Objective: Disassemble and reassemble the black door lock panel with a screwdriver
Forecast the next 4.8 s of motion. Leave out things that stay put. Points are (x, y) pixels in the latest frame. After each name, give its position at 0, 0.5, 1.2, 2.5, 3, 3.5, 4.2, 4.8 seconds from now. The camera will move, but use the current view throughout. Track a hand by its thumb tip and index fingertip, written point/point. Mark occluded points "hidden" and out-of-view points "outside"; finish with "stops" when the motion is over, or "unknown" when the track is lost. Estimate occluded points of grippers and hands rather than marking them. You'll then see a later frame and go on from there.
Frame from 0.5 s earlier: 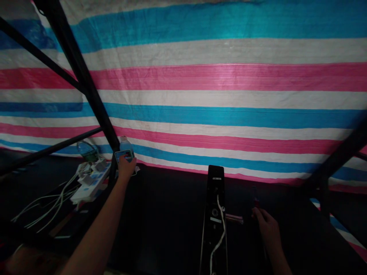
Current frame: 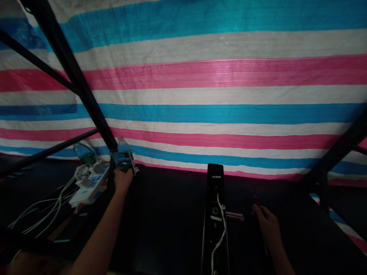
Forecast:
purple-handled screwdriver: (257, 206) (257, 207) (257, 208) (228, 198) (216, 199) (212, 203) (215, 192) (213, 194)
right hand: (254, 206)/(253, 209) (253, 205)/(252, 210) (252, 206)/(252, 211) (216, 201)/(212, 204) (213, 203)/(206, 206) (207, 206)/(204, 209) (208, 200)/(206, 202) (208, 200)/(206, 198)

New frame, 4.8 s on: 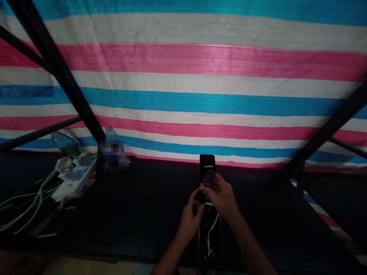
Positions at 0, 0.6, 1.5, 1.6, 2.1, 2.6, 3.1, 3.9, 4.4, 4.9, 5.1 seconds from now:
purple-handled screwdriver: (208, 180) (207, 177) (208, 175) (208, 174) (212, 175) (214, 178) (211, 176) (216, 180) (236, 185) (235, 187) (234, 188)
left hand: (203, 203)/(199, 190) (203, 203)/(199, 190) (203, 202)/(198, 190) (203, 202)/(198, 190) (203, 202)/(198, 188) (204, 203)/(201, 190) (203, 203)/(201, 190) (203, 203)/(201, 190) (204, 203)/(203, 192) (197, 200)/(200, 200) (198, 200)/(200, 201)
right hand: (203, 186)/(201, 184) (202, 184)/(198, 184) (204, 183)/(198, 182) (203, 183)/(199, 182) (203, 182)/(202, 182) (204, 184)/(203, 185) (205, 184)/(200, 184) (208, 186)/(201, 185) (222, 188)/(215, 191) stops

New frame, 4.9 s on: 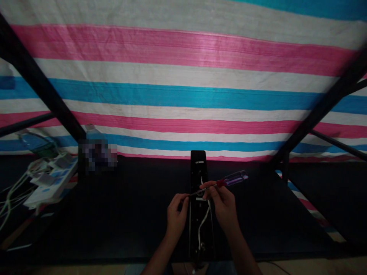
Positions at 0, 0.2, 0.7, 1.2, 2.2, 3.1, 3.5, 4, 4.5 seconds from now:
purple-handled screwdriver: (224, 183) (223, 183) (243, 165) (222, 146) (224, 151) (216, 129) (218, 129) (210, 131) (213, 129)
left hand: (188, 198)/(190, 197) (188, 197)/(190, 198) (173, 196)/(175, 195) (192, 216)/(191, 201) (194, 222)/(199, 206) (195, 224)/(201, 207) stops
right hand: (211, 186)/(203, 188) (210, 186)/(203, 189) (225, 160)/(219, 162) (214, 145)/(212, 150) (215, 149)/(211, 153) (210, 133)/(209, 138) (211, 133)/(210, 138) (206, 137)/(205, 140) (207, 136)/(206, 140)

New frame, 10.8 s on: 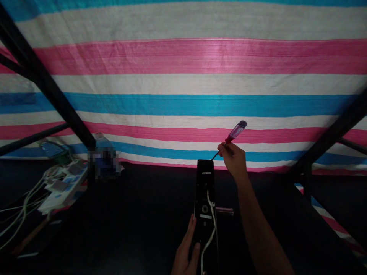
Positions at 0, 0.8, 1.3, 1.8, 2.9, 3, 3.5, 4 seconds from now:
purple-handled screwdriver: (230, 138) (224, 155) (256, 213) hidden (232, 212) stops
black lock cover plate: (205, 216) (205, 216) (205, 216) (205, 216) (313, 259) (288, 254) (259, 233) (252, 237)
small metal plate: hidden hidden hidden hidden (205, 216) (206, 215) (205, 216) (183, 229)
left hand: (197, 243)/(196, 221) (169, 203)/(170, 201) (171, 212)/(172, 213) (168, 227)/(170, 221) (198, 224)/(199, 211) (203, 217)/(204, 201) (203, 211)/(206, 205) (184, 225)/(185, 218)
right hand: (219, 146)/(220, 149) (212, 164)/(211, 172) (254, 216)/(256, 223) (220, 195)/(220, 187) (322, 243)/(299, 237) (284, 211)/(278, 212) (244, 193)/(240, 192) (238, 196)/(234, 196)

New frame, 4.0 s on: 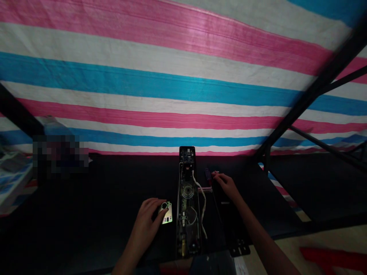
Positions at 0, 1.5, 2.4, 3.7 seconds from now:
left hand: (167, 209)/(167, 202) (168, 211)/(169, 204) (168, 209)/(169, 203) (184, 212)/(180, 196)
right hand: (216, 177)/(212, 178) (210, 208)/(206, 205) (194, 175)/(192, 168) (186, 175)/(183, 174)

